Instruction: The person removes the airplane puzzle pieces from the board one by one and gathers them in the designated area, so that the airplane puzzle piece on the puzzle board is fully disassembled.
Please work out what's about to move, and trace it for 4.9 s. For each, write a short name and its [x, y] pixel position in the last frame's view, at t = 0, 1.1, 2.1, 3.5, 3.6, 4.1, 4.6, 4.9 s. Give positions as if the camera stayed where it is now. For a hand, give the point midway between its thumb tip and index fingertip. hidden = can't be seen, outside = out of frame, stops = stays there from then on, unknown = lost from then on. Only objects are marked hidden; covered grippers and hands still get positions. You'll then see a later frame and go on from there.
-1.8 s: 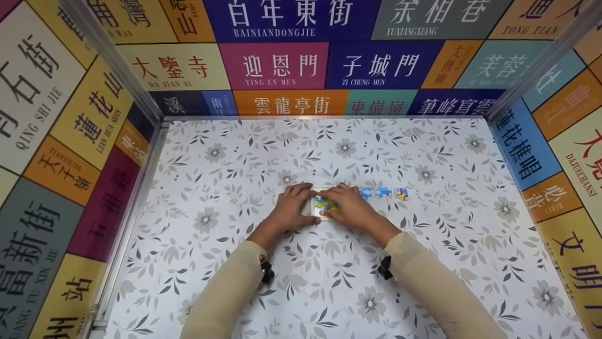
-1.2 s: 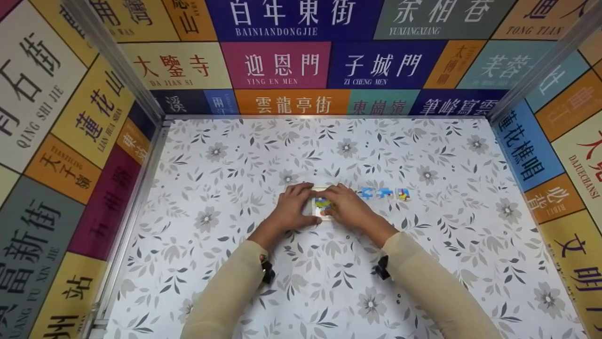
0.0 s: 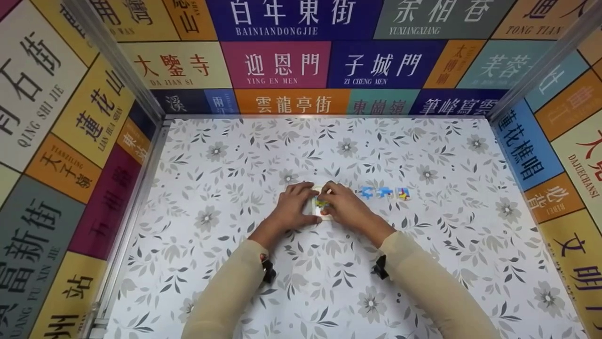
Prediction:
blue and yellow-green puzzle piece: [322, 202] [323, 201] [343, 202] [368, 205] stops
right hand: [325, 201] [326, 200] [346, 201] [376, 206] [375, 206] [375, 206] [372, 206] [361, 201]

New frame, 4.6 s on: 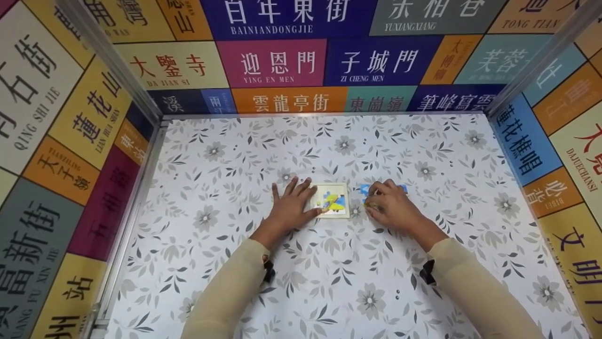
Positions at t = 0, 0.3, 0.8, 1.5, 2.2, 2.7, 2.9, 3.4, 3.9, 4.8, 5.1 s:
yellow and blue puzzle piece: [330, 200] [330, 200] [330, 200] [330, 200] [330, 200] [329, 199] [329, 199] [329, 199] [338, 197] [373, 199] [380, 201]
right hand: [370, 203] [359, 198] [336, 196] [332, 197] [331, 198] [331, 195] [331, 195] [332, 194] [342, 194] [375, 200] [384, 202]

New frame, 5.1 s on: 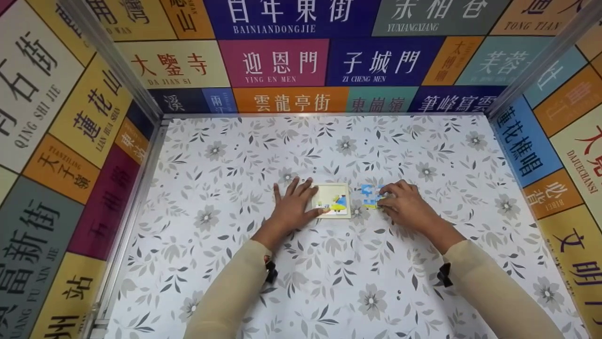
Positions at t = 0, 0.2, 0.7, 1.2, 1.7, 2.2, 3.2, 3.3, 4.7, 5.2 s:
blue puzzle piece with yellow patch: [341, 201] [341, 201] [341, 201] [341, 201] [341, 201] [341, 201] [341, 202] [341, 202] [347, 198] [364, 197]
right hand: [385, 203] [387, 204] [388, 206] [388, 206] [373, 200] [349, 200] [341, 199] [341, 200] [351, 199] [371, 202]

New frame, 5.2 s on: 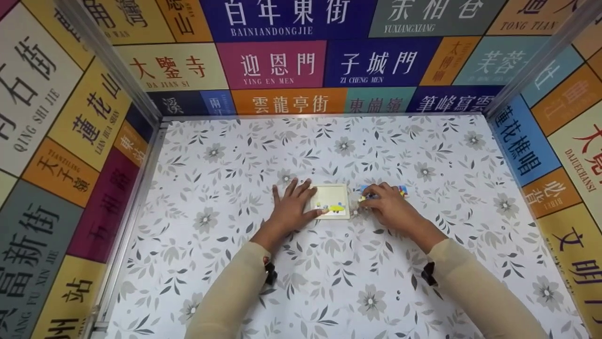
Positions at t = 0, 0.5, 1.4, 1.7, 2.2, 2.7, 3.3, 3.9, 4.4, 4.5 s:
blue puzzle piece with yellow patch: [363, 198] [377, 199] [395, 204] [398, 205] [399, 205] [400, 205] [399, 204] hidden hidden hidden
right hand: [369, 202] [384, 202] [400, 203] [403, 203] [405, 202] [405, 201] [402, 199] [399, 198] [380, 197] [377, 197]

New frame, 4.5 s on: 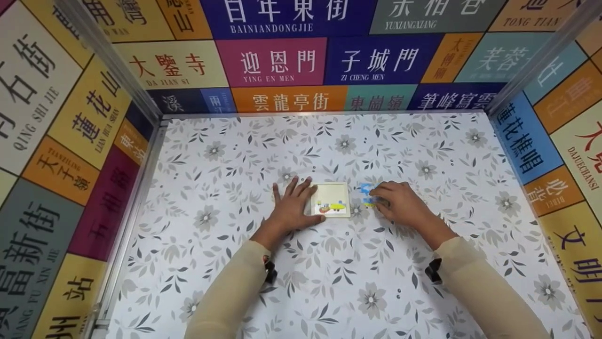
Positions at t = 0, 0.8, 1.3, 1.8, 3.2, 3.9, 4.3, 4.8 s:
white puzzle piece with orange patch: [322, 209] [322, 209] [322, 209] [322, 209] [321, 208] [320, 208] [323, 207] [342, 208]
right hand: [377, 196] [340, 200] [326, 203] [322, 204] [323, 206] [322, 205] [327, 205] [346, 206]

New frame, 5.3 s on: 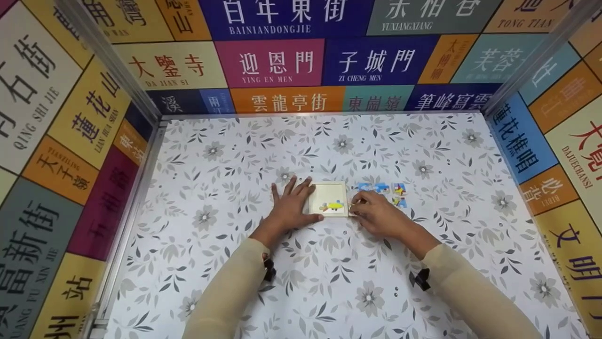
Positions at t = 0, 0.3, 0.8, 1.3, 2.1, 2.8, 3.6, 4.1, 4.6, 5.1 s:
white puzzle piece with orange patch: [354, 210] [360, 215] [367, 219] [369, 219] [370, 220] [370, 220] hidden hidden hidden hidden
right hand: [357, 212] [366, 216] [372, 219] [375, 222] [375, 221] [375, 223] [356, 212] [339, 203] [333, 204] [333, 205]

